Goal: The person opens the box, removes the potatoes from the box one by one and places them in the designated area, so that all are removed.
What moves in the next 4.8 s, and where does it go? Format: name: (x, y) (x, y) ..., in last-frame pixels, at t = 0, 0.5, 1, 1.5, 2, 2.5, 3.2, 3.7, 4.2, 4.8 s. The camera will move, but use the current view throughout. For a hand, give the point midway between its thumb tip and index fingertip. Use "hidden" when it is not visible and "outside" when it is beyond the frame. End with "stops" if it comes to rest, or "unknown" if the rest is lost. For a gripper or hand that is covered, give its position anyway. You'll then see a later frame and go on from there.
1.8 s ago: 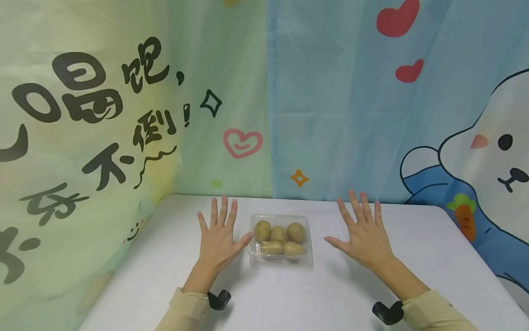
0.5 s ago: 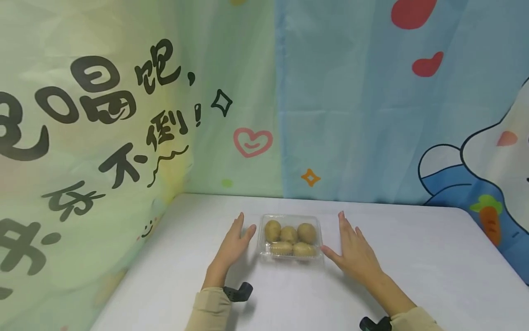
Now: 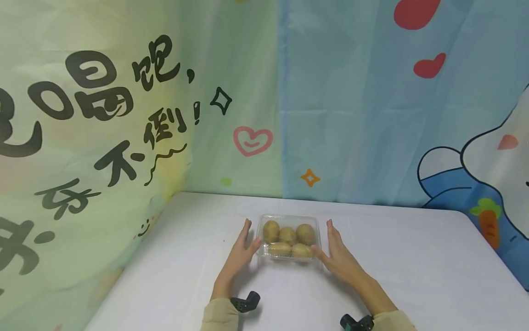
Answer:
left hand: (262, 226) (270, 236) (272, 241) stops
right hand: (326, 231) (326, 240) (323, 241) (316, 242) (315, 244) stops

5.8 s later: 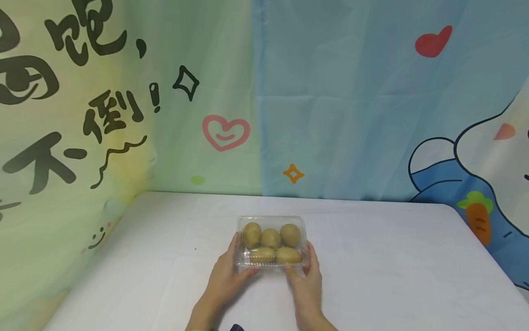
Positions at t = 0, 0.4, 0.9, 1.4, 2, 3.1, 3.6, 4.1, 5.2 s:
right hand: (304, 249) (302, 251) (306, 249) (307, 245) (301, 239) (295, 236) (293, 228) (298, 219) (305, 217)

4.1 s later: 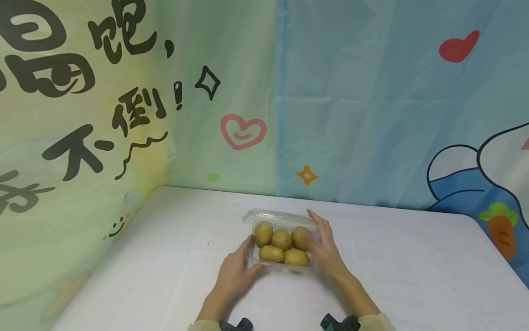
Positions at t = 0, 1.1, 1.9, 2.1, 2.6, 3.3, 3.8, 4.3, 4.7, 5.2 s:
right hand: (311, 220) (318, 219) (306, 226) (294, 237) (280, 249) (279, 252) (278, 247) (275, 245) (269, 247) (270, 249)

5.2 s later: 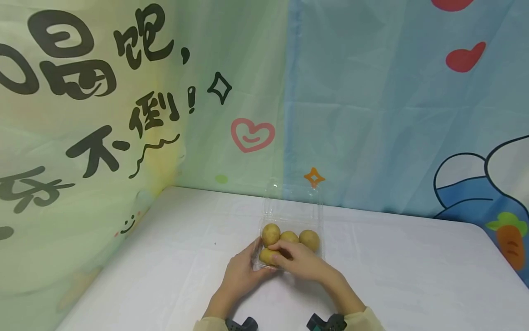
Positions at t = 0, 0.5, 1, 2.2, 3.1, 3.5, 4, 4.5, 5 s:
yellow potato: (271, 257) (270, 254) (270, 256) (282, 249) (312, 241) (316, 241) (330, 238) (340, 237) (350, 236)
right hand: (276, 250) (276, 247) (275, 251) (286, 247) (315, 239) (321, 239) (332, 235) (343, 234) (353, 232)

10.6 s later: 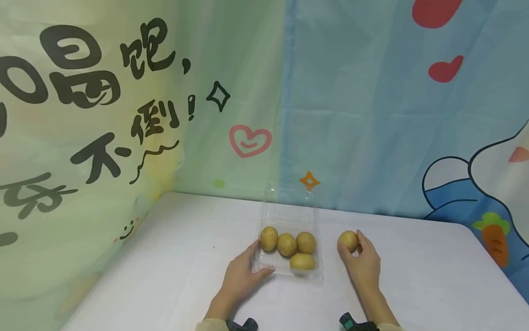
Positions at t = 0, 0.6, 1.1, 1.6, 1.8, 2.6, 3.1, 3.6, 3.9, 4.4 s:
right hand: (353, 235) (342, 227) (308, 228) (280, 234) (277, 235) (275, 237) stops

